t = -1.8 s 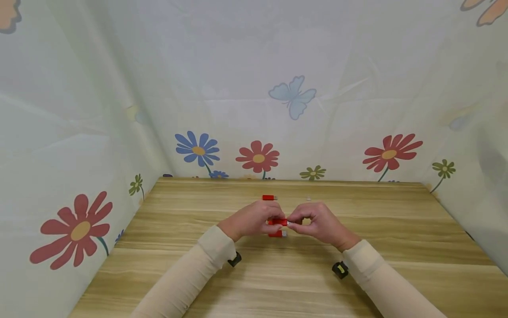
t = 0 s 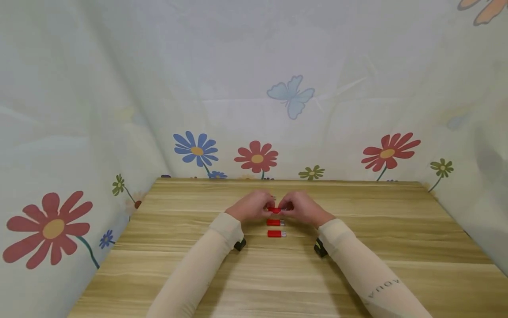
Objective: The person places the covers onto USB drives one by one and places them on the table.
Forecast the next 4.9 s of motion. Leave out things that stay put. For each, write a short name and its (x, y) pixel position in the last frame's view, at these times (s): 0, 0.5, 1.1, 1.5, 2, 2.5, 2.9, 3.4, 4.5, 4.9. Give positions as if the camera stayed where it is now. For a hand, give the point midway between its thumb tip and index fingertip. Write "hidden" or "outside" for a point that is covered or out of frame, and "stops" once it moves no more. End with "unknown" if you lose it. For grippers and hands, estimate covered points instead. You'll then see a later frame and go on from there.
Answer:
left hand: (275, 211) (276, 213) (277, 214) (277, 215) (275, 207) (274, 197) (272, 198) stops
right hand: (281, 211) (281, 213) (282, 214) (282, 214) (289, 205) (302, 197) (305, 196) (308, 198) stops

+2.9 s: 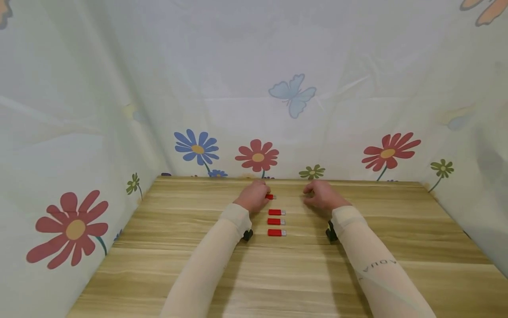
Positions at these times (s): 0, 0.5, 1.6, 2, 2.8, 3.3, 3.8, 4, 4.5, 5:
red USB drive: (268, 196) (268, 196) (267, 198) (268, 198) (271, 204) (274, 208) (277, 212) stops
clear USB cap: (306, 197) (307, 198) (307, 202) (304, 200) (302, 202) (298, 207) (294, 211) (292, 213) stops
left hand: (272, 197) (271, 198) (269, 202) (272, 200) (276, 205) (278, 209) (282, 213) stops
right hand: (306, 195) (308, 197) (311, 203) (308, 201) (305, 203) (300, 207) (297, 211) (295, 213) stops

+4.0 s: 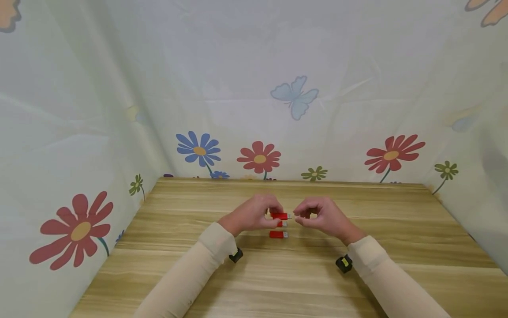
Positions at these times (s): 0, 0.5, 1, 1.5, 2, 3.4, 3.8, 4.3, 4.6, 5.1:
red USB drive: (280, 216) (280, 218) (279, 218) (280, 218) (281, 219) (280, 218) (279, 213) (278, 204) stops
clear USB cap: (294, 216) (293, 217) (291, 217) (291, 218) (291, 219) (289, 218) (289, 213) (287, 205) stops
left hand: (285, 217) (285, 218) (284, 219) (285, 219) (286, 220) (286, 220) (284, 215) (281, 205) stops
right hand: (297, 215) (296, 217) (295, 218) (294, 219) (294, 220) (291, 218) (289, 215) (288, 206) stops

